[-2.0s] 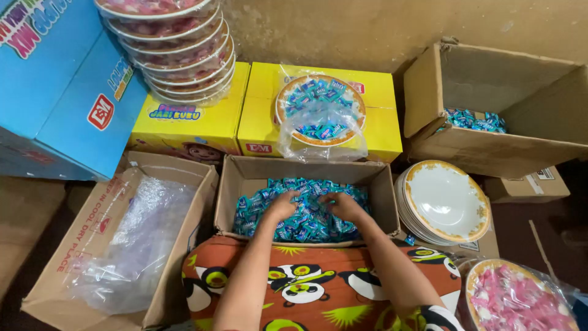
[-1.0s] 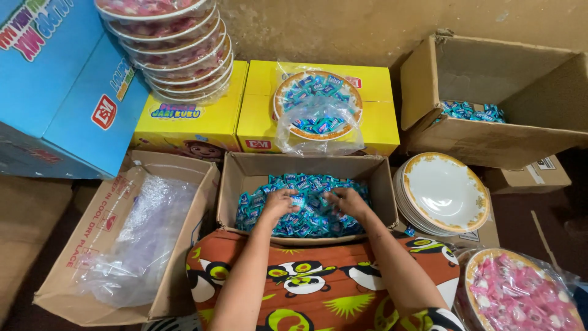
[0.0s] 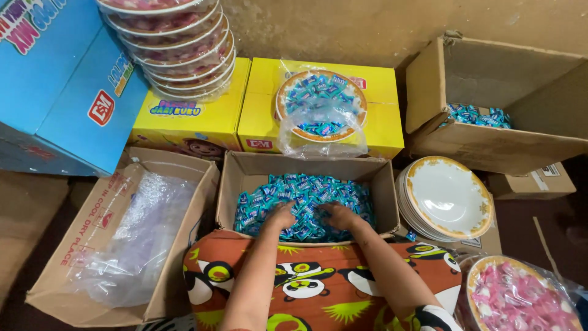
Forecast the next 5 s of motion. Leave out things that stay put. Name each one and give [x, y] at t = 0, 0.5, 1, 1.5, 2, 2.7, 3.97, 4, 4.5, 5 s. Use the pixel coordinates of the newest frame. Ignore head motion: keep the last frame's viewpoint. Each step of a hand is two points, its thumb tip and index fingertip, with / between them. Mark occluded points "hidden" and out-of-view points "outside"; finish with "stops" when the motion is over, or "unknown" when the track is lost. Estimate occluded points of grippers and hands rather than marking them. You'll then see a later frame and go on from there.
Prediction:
left hand: [294, 215]/[296, 201] [300, 219]/[304, 219] [302, 185]/[311, 173] [303, 156]/[314, 151] [295, 188]/[301, 181] [295, 226]/[303, 224] [302, 169]/[309, 162] [301, 175]/[308, 169] [296, 227]/[301, 220] [294, 201]/[295, 202]
right hand: [320, 221]/[315, 206] [326, 230]/[323, 224] [332, 204]/[323, 197] [314, 133]/[312, 125] [319, 144]/[315, 138] [326, 227]/[321, 216] [340, 170]/[331, 166] [337, 176]/[329, 172] [324, 228]/[319, 217] [330, 198]/[329, 199]

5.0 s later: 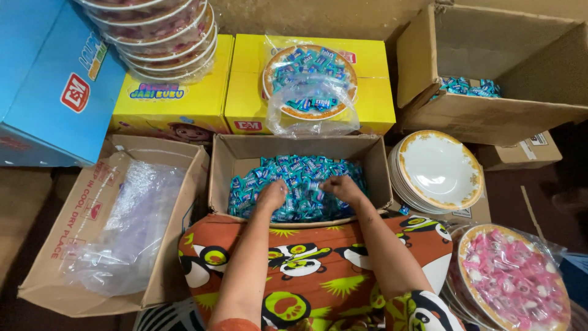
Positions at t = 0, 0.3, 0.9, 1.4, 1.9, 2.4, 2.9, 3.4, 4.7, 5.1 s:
teal wrapped candy: hidden [283, 180] [291, 112] hidden hidden hidden hidden hidden hidden hidden
teal wrapped candy: [316, 187] [316, 182] [322, 115] hidden hidden hidden hidden hidden hidden hidden
teal wrapped candy: hidden hidden hidden hidden hidden [284, 196] [297, 109] hidden hidden hidden
left hand: [285, 190]/[287, 191] [280, 169]/[285, 167] [298, 113]/[301, 100] [291, 179]/[299, 177] [281, 208]/[288, 207] [290, 202]/[289, 198] [306, 118]/[297, 93] [286, 184]/[293, 174] [294, 158]/[300, 134] [303, 119]/[310, 113]
right hand: [321, 185]/[321, 186] [323, 174]/[323, 175] [332, 119]/[328, 122] [322, 186]/[317, 184] [316, 202]/[321, 199] [320, 198]/[319, 196] [329, 110]/[335, 91] [318, 189]/[310, 181] [335, 151]/[324, 138] [330, 116]/[324, 113]

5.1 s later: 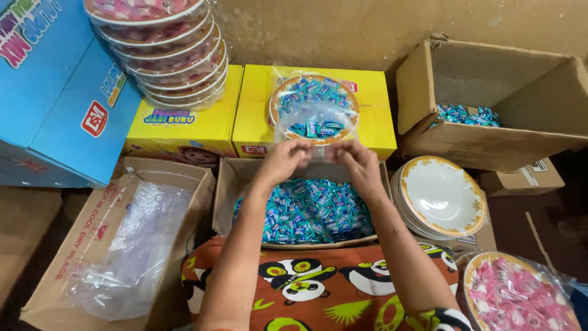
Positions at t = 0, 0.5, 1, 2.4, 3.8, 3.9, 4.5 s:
teal wrapped candy: hidden hidden hidden hidden [294, 208] [298, 195] hidden
left hand: [309, 154]/[316, 147] [294, 240]/[301, 228] [285, 227]/[293, 222] [285, 193]/[289, 182] [292, 209]/[299, 199] [297, 197]/[303, 185] [295, 190]/[302, 185]
right hand: [336, 152]/[330, 148] [328, 230]/[320, 228] [323, 226]/[321, 216] [310, 141]/[301, 137] [330, 200]/[323, 193] [333, 192]/[326, 184] [326, 194]/[319, 191]

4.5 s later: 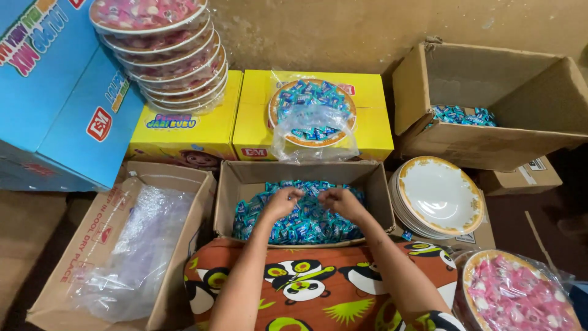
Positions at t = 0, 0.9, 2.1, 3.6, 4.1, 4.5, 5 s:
left hand: [296, 197]/[303, 192] [298, 218]/[299, 214] [297, 190]/[306, 184] [284, 186]/[281, 171] [302, 123]/[302, 107] [292, 166]/[302, 159] [290, 227]/[295, 213]
right hand: [327, 201]/[319, 198] [330, 216]/[325, 217] [329, 194]/[322, 191] [331, 179]/[324, 169] [319, 124]/[325, 102] [335, 164]/[321, 159] [311, 225]/[310, 210]

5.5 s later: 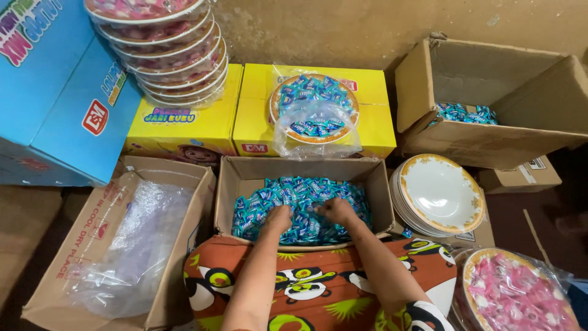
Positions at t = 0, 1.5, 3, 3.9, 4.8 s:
left hand: [289, 217]/[291, 216] [294, 225]/[300, 218] [305, 126]/[312, 103] [293, 225]/[296, 209] [298, 188]/[300, 173]
right hand: [319, 209]/[324, 212] [320, 230]/[318, 219] [334, 129]/[337, 111] [320, 221]/[313, 213] [337, 181]/[329, 171]

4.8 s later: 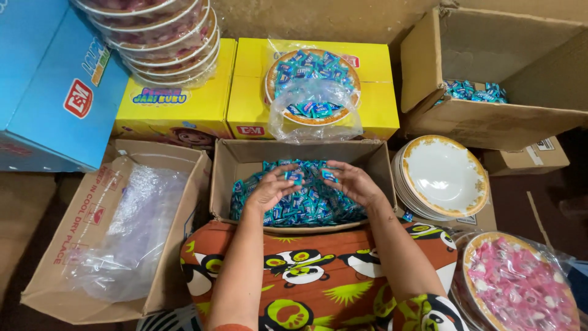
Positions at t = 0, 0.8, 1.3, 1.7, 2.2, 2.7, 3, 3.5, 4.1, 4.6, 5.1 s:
teal wrapped candy: hidden hidden hidden hidden [290, 184] [297, 162] hidden hidden hidden hidden hidden
teal wrapped candy: hidden hidden hidden hidden [321, 181] [326, 165] hidden hidden hidden hidden hidden
teal wrapped candy: hidden hidden hidden hidden hidden hidden hidden hidden hidden [283, 165] [295, 89]
teal wrapped candy: hidden hidden hidden hidden hidden hidden hidden hidden hidden [332, 171] [328, 90]
left hand: [294, 182]/[296, 165] [295, 181]/[302, 171] [285, 201]/[292, 184] [291, 217]/[291, 207] [278, 161]/[285, 164] [301, 163]/[307, 144] [299, 116]/[304, 93] [287, 211]/[293, 198] [283, 195]/[290, 183] [279, 165]/[282, 163] [298, 100]/[289, 84]
right hand: [335, 173]/[327, 162] [304, 110]/[304, 103] [322, 188]/[313, 187] [322, 215]/[311, 208] [344, 156]/[324, 157] [334, 164]/[318, 154] [331, 121]/[328, 88] [323, 219]/[314, 198] [325, 192]/[318, 192] [352, 150]/[330, 148] [325, 96]/[336, 66]

